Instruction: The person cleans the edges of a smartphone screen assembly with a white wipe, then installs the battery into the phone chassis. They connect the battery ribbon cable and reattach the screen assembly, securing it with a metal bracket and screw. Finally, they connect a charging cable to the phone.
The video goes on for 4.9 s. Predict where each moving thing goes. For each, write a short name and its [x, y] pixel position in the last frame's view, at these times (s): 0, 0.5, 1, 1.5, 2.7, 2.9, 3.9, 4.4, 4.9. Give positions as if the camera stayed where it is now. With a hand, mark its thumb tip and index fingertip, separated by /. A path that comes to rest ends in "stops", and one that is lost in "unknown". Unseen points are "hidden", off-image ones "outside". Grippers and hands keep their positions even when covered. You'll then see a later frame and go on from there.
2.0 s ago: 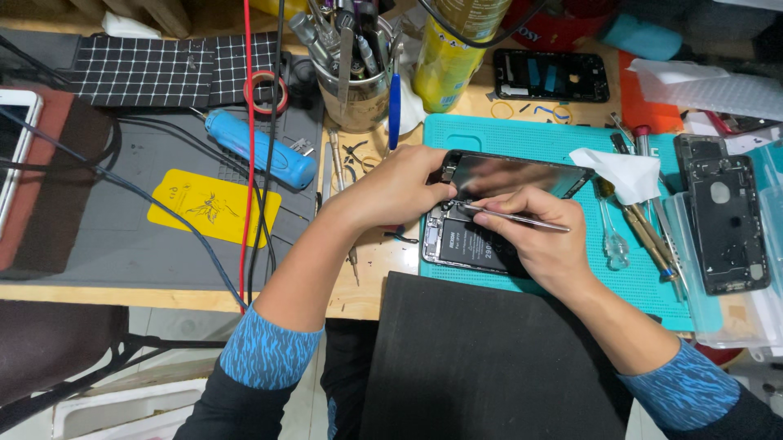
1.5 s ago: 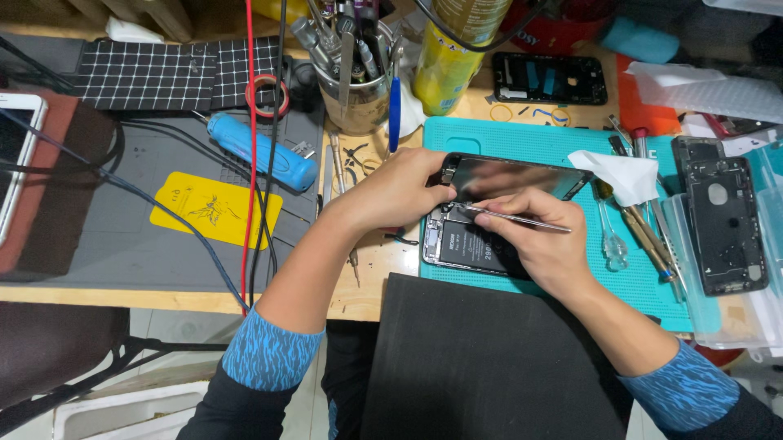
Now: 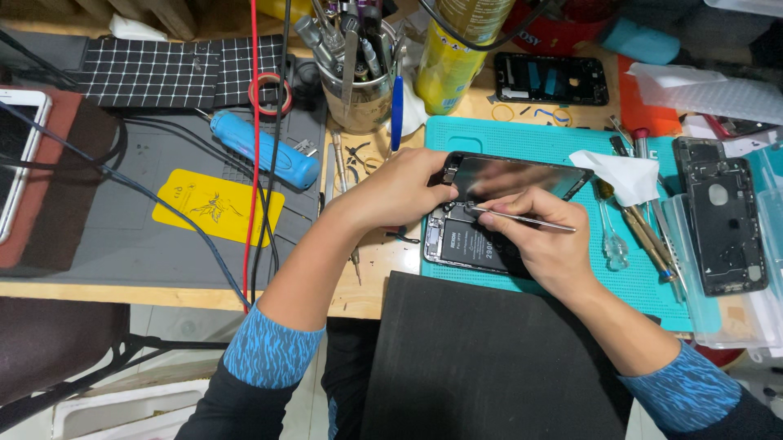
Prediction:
left hand: [455, 194]/[448, 181] [456, 195]/[448, 180] [455, 195]/[443, 182] [456, 194]/[464, 173] [457, 195]/[465, 172] [456, 195]/[462, 171] [454, 196]/[444, 177] stops

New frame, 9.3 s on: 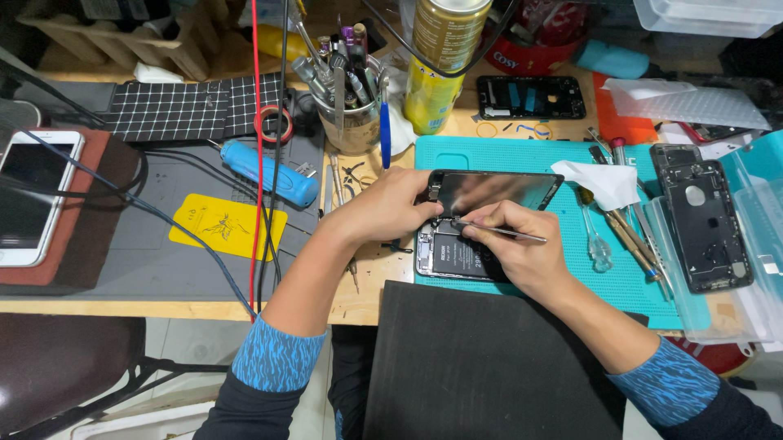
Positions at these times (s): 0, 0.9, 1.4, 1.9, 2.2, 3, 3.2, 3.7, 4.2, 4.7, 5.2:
black smartphone with loose screen: [475, 233] [474, 233] [474, 235] [474, 235] [474, 234] [478, 236] [483, 249] [484, 248] [480, 251] [478, 206] [439, 189]
metal tweezers: [499, 230] [498, 231] [498, 231] [498, 231] [499, 230] [536, 227] [675, 183] hidden hidden hidden [498, 187]
left hand: [440, 208]/[434, 194] [438, 208]/[432, 198] [438, 209]/[430, 200] [439, 210]/[433, 198] [438, 210]/[431, 198] [447, 213]/[449, 198] [432, 235]/[467, 214] [419, 251]/[454, 213] [408, 255]/[441, 208] [430, 212]/[429, 123] [402, 179]/[468, 118]
right hand: [469, 230]/[486, 238] [468, 230]/[483, 238] [468, 230]/[483, 239] [467, 230]/[482, 238] [468, 230]/[481, 237] [492, 228]/[504, 223] [609, 160]/[631, 151] [505, 244]/[496, 198] [503, 288]/[478, 206] [490, 252]/[498, 173] [457, 244]/[477, 165]

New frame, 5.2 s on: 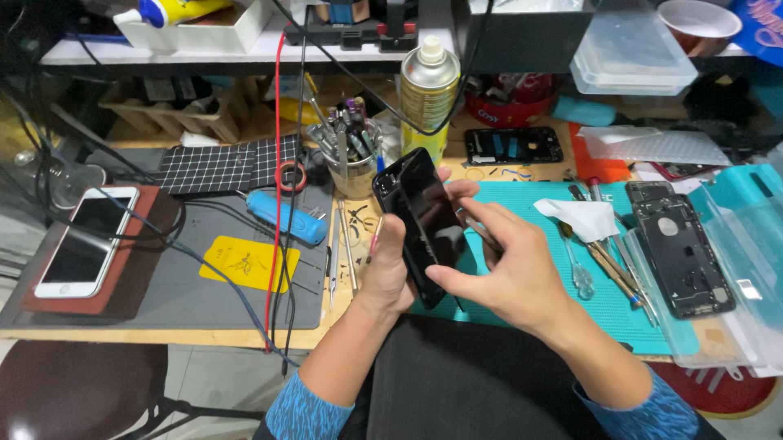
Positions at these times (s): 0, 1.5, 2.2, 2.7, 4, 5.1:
black smartphone with loose screen: [422, 227] [397, 247] [396, 246] [393, 248] [411, 233] [422, 238]
metal tweezers: [475, 225] hidden hidden hidden [496, 262] [508, 257]
left hand: [385, 220]/[445, 169] [311, 218]/[415, 193] [310, 220]/[414, 195] [308, 223]/[417, 197] [348, 180]/[425, 174] [361, 180]/[421, 181]
right hand: [441, 275]/[457, 207] [395, 307]/[445, 266] [391, 308]/[443, 268] [388, 311]/[440, 273] [453, 258]/[465, 244] [476, 254]/[473, 239]

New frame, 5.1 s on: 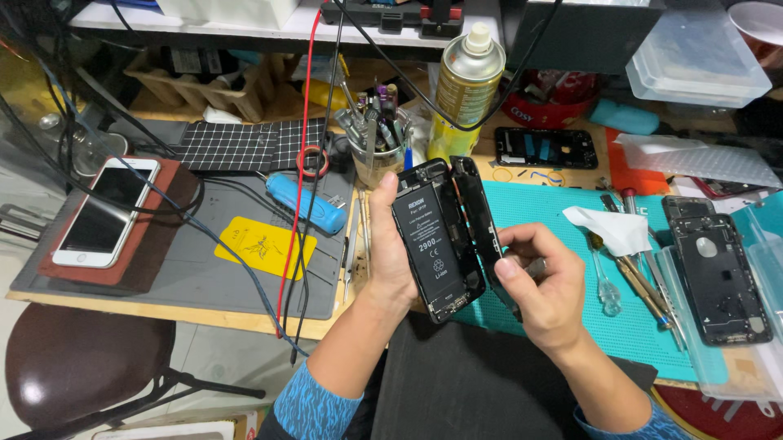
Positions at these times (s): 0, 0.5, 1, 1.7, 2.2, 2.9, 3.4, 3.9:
black smartphone with loose screen: [445, 240] [444, 240] [443, 240] [442, 231] [439, 232] [438, 234] [436, 240] [425, 236]
metal tweezers: [535, 268] [534, 268] [533, 268] hidden hidden hidden [550, 260] [581, 198]
left hand: [387, 174]/[450, 179] [386, 176]/[449, 179] [386, 174]/[449, 180] [389, 182]/[443, 191] [373, 184]/[443, 195] [360, 167]/[447, 173] [361, 170]/[453, 170] [347, 168]/[434, 173]
right hand: [501, 262]/[498, 244] [500, 263]/[499, 245] [497, 262]/[495, 246] [443, 272]/[475, 241] [434, 275]/[470, 245] [442, 276]/[468, 236] [515, 235]/[508, 225] [573, 208]/[550, 193]

